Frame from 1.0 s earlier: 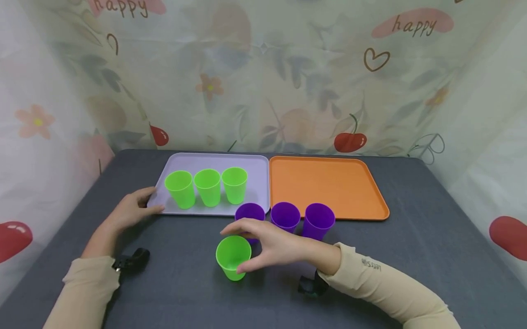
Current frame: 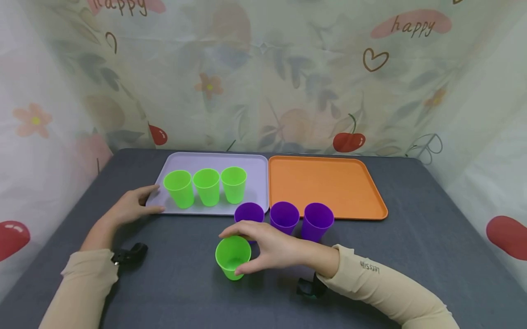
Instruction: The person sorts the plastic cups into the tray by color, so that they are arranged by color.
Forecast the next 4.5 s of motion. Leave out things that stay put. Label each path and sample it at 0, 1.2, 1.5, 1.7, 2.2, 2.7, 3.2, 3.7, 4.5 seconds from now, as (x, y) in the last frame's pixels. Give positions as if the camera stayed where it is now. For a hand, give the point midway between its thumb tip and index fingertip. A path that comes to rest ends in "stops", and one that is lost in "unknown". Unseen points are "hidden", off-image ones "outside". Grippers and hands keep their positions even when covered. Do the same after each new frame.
green plastic cup: (233, 258) (248, 209) (252, 196) (258, 185) (268, 160) (266, 164) (266, 171) (262, 175) (259, 181)
right hand: (230, 251) (249, 194) (254, 180) (258, 169) (267, 147) (262, 151) (260, 158) (257, 163) (254, 169)

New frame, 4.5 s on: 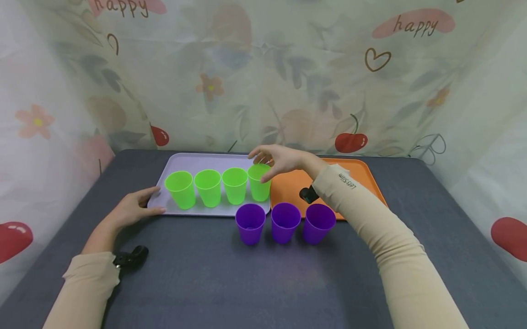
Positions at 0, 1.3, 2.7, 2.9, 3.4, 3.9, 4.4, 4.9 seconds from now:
right hand: (255, 170) (255, 170) (362, 169) (372, 182) (374, 200) (374, 205) stops

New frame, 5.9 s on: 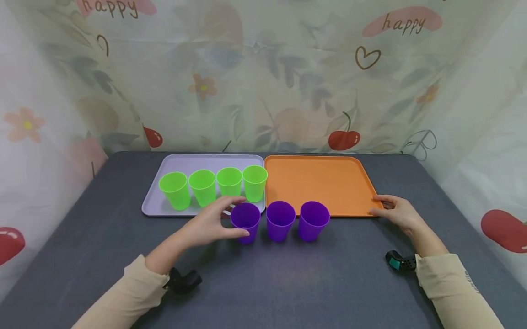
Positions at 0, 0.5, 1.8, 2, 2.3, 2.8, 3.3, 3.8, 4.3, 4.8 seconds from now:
purple plastic cup: (245, 223) (240, 220) (268, 164) (279, 165) (293, 169) (289, 174) (288, 181) stops
left hand: (248, 215) (244, 212) (270, 161) (282, 161) (296, 163) (293, 169) (292, 175) (291, 176) (291, 172) (283, 170)

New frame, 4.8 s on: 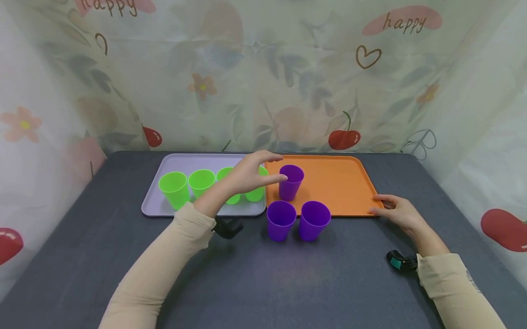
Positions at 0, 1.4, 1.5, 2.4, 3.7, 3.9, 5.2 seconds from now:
purple plastic cup: (281, 220) (281, 221) (280, 221) (282, 205) (300, 154) (309, 157) (318, 181)
left hand: (284, 170) (280, 212) (280, 213) (283, 199) (301, 149) (309, 152) (319, 175)

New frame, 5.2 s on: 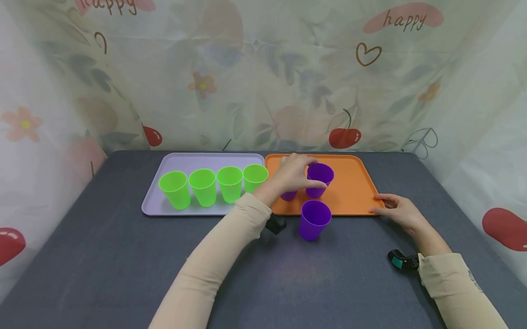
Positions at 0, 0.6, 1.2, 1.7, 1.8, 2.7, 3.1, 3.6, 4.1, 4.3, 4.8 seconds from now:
purple plastic cup: (314, 220) (314, 220) (314, 220) (314, 220) (314, 220) (314, 220) (315, 220) (314, 220) (316, 221) (317, 220) (320, 211)
left hand: (320, 173) (318, 175) (318, 173) (315, 171) (313, 172) (307, 207) (315, 212) (315, 212) (317, 215) (318, 213) (321, 206)

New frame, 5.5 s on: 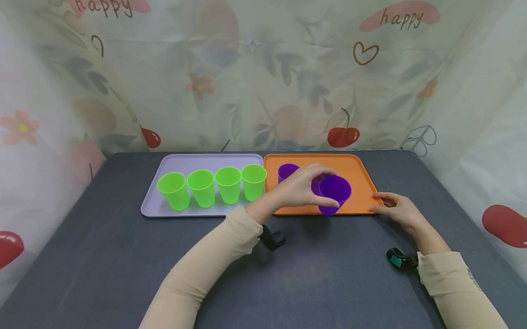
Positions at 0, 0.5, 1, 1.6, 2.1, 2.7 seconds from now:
purple plastic cup: (333, 195) (343, 184) stops
left hand: (334, 189) (345, 176) (346, 169) (348, 172) (346, 174) (344, 175)

